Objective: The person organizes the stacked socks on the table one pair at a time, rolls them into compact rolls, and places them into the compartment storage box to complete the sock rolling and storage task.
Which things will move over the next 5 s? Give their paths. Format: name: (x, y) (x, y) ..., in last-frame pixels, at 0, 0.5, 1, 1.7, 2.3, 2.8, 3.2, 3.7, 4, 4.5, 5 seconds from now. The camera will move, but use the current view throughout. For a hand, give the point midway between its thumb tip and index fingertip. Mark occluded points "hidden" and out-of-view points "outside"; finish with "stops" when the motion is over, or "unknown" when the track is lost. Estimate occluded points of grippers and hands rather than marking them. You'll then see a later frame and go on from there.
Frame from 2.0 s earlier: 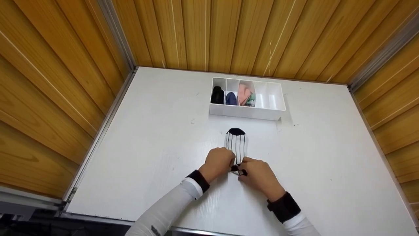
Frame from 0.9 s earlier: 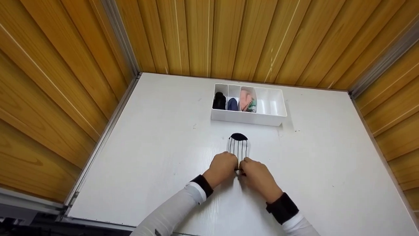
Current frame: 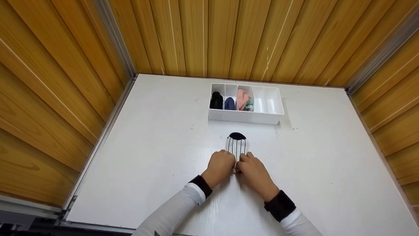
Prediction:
right hand: (241, 173) (242, 174) (242, 173) (242, 173) (241, 172) (243, 170) (241, 170) (240, 169) (243, 166) stops

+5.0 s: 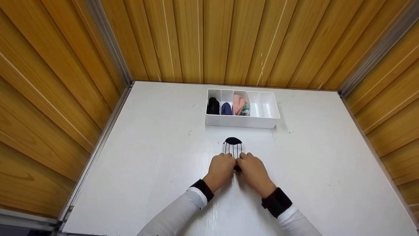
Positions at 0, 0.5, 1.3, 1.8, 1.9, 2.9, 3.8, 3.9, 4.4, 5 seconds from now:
left hand: (235, 168) (233, 167) (233, 167) (233, 165) (234, 164) (234, 163) (236, 161) (234, 161) stops

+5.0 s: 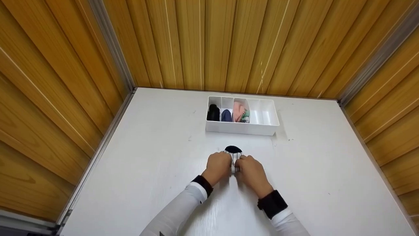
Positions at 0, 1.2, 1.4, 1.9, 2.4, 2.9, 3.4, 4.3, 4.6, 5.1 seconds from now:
right hand: (240, 173) (241, 171) (242, 170) (241, 170) (241, 169) (241, 167) (240, 167) (239, 165) (240, 162) (240, 167)

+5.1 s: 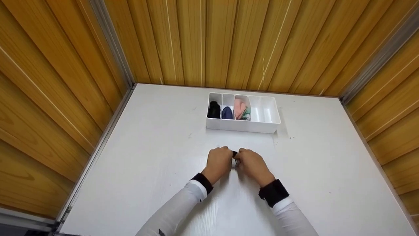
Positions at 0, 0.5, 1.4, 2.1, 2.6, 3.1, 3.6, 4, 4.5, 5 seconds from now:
white socks with black stripes: (234, 159) (235, 162) (232, 159) (232, 158) (232, 156) (226, 154) (225, 155) (240, 138) (262, 109) (255, 115)
left hand: (232, 161) (231, 163) (231, 161) (231, 158) (232, 158) (226, 130) (216, 124) stops
right hand: (241, 164) (242, 167) (241, 162) (239, 161) (237, 158) (237, 159) (237, 159) (246, 146) (266, 114) (261, 118)

